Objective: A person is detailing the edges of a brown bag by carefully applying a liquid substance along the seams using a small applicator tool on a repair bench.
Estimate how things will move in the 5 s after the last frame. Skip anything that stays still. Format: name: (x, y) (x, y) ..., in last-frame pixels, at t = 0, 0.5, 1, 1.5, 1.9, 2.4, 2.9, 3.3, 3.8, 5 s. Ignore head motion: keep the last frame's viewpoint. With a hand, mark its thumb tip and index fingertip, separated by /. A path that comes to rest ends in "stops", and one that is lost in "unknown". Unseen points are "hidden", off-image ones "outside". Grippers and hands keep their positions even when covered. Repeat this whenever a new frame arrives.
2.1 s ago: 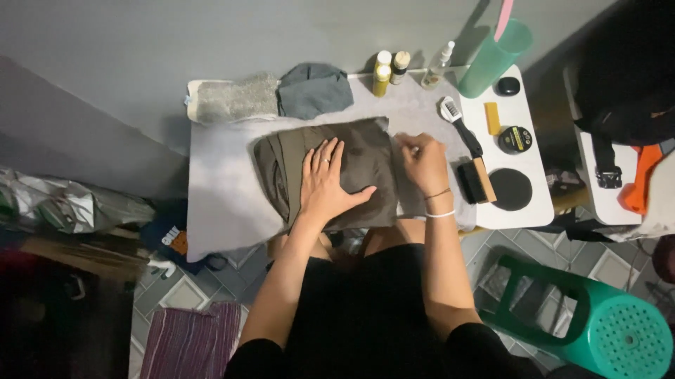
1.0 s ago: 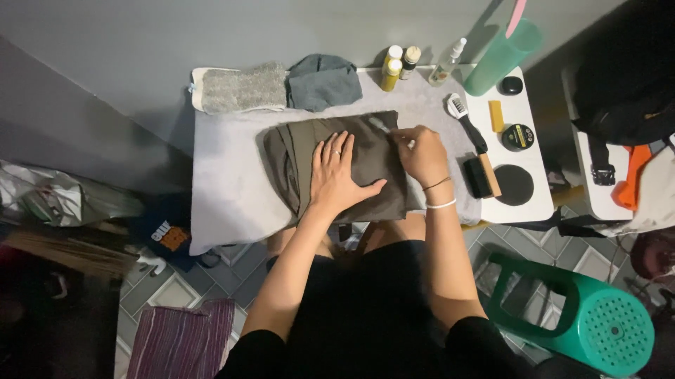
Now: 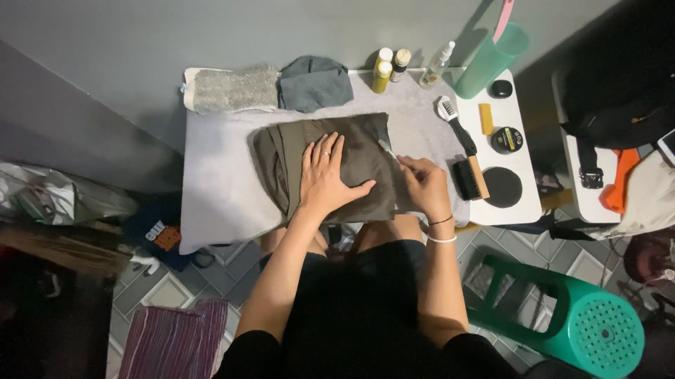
small clear-gray toothbrush: (397, 159) (389, 158) (396, 150) (388, 153) stops
right hand: (402, 166)/(397, 159) (392, 167)/(389, 158) (402, 160)/(400, 152) (393, 162)/(389, 153) (392, 160)/(390, 154) (400, 157)/(399, 154) (390, 158)/(390, 156) stops

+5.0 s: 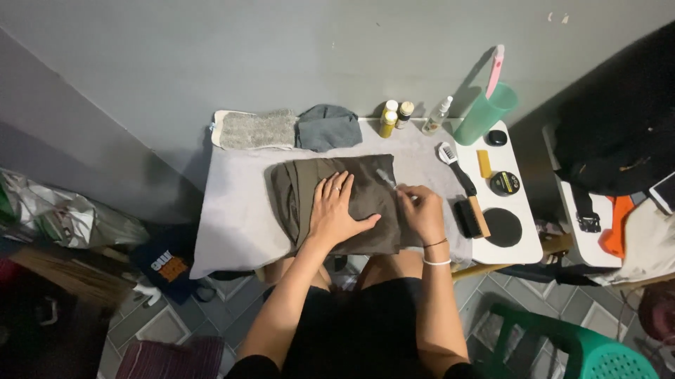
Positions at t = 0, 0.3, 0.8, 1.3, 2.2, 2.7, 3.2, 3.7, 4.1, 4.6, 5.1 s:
small clear-gray toothbrush: (395, 186) (392, 186) (395, 185) (391, 184) (390, 187) (393, 184) (397, 181) (390, 186) (392, 181) (393, 178) (382, 168)
left hand: (378, 220)/(352, 177) (378, 218)/(353, 176) (377, 220)/(351, 178) (374, 223)/(348, 180) (373, 219)/(348, 178) (378, 218)/(354, 177) (379, 218)/(353, 175) (379, 218)/(353, 177) (379, 218)/(353, 177) (379, 219)/(353, 177) (377, 221)/(365, 183)
right hand: (398, 193)/(397, 191) (396, 193)/(395, 191) (399, 192)/(398, 188) (398, 191)/(397, 188) (399, 195)/(397, 191) (398, 190)/(395, 186) (401, 188)/(398, 185) (396, 192)/(392, 190) (399, 186)/(396, 185) (401, 183)/(397, 182) (387, 172)/(384, 171)

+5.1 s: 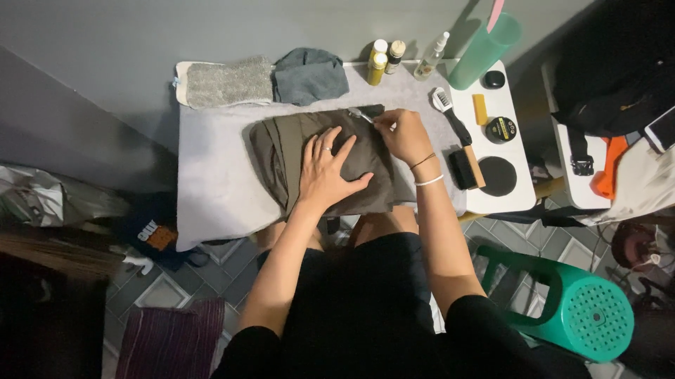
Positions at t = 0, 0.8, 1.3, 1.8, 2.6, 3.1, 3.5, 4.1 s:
small clear-gray toothbrush: (370, 120) (369, 120) (386, 135) (402, 153) (376, 153) (375, 141) (379, 147) (375, 156)
left hand: (368, 178)/(353, 138) (368, 174)/(351, 144) (366, 176)/(346, 147) (367, 178)/(346, 140) (364, 166)/(336, 137) stops
right hand: (376, 124)/(373, 123) (372, 120)/(368, 118) (390, 140)/(390, 137) (406, 153)/(406, 154) (382, 158)/(379, 155) (384, 146)/(380, 144) (387, 152)/(384, 151) (384, 162)/(382, 159)

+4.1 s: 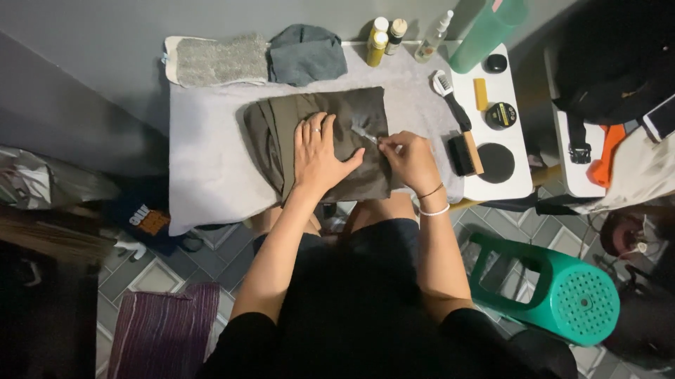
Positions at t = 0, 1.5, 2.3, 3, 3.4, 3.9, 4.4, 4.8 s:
small clear-gray toothbrush: (374, 140) (371, 135) (530, 20) (532, 11) (456, 73) (355, 125) (368, 115) (375, 117)
left hand: (361, 151)/(334, 117) (365, 154)/(331, 114) (367, 150)/(334, 113) (367, 150)/(336, 113) (350, 143)/(325, 115) (347, 152)/(311, 114) stops
right hand: (383, 147)/(381, 144) (379, 140)/(374, 138) (545, 29)/(536, 26) (545, 9)/(543, 16) (465, 84)/(458, 86) (369, 128)/(361, 127) (379, 122)/(372, 119) (386, 126)/(380, 123)

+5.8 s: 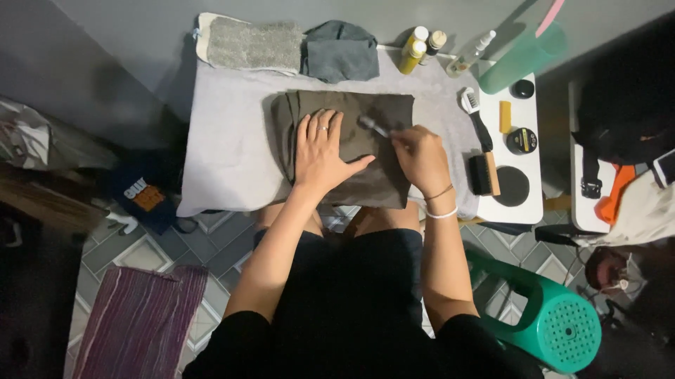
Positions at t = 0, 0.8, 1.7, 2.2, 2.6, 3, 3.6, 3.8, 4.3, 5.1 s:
small clear-gray toothbrush: (386, 134) (400, 135) (379, 141) (400, 141) (399, 142) (380, 146) (380, 134) (384, 132) (402, 139) (399, 141)
right hand: (397, 139)/(392, 136) (410, 144)/(404, 141) (389, 148)/(383, 143) (407, 151)/(403, 147) (408, 151)/(402, 149) (391, 149)/(387, 146) (385, 141)/(381, 137) (389, 141)/(385, 137) (408, 151)/(404, 146) (407, 152)/(403, 148)

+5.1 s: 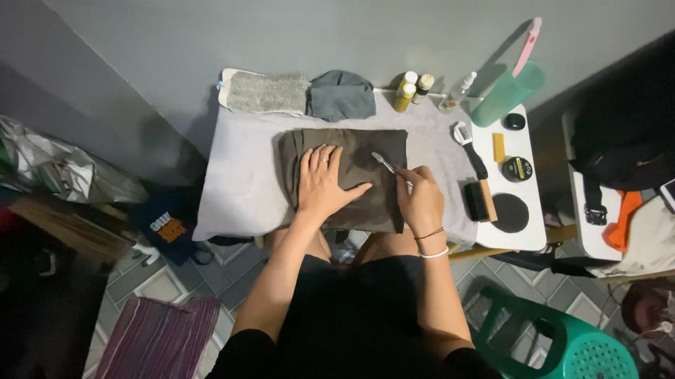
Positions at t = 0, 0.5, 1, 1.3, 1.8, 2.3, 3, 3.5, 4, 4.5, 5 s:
small clear-gray toothbrush: (392, 169) (384, 186) (370, 164) (383, 176) (368, 159) (381, 173) (386, 176) (384, 176) (363, 156) (387, 176) (391, 177)
left hand: (368, 187)/(340, 149) (364, 187)/(337, 151) (367, 186)/(340, 150) (368, 186)/(338, 153) (366, 189)/(337, 152) (365, 189)/(337, 152) (369, 187)/(338, 151) (367, 187)/(337, 151) (366, 189)/(338, 152) (345, 143)/(338, 123) (337, 107)/(339, 84)
right hand: (400, 180)/(397, 176) (395, 197)/(386, 190) (381, 171)/(372, 165) (395, 187)/(384, 180) (379, 170)/(369, 160) (394, 185)/(384, 175) (397, 188)/(388, 180) (394, 186)/(387, 179) (372, 171)/(365, 157) (396, 192)/(394, 179) (396, 190)/(398, 180)

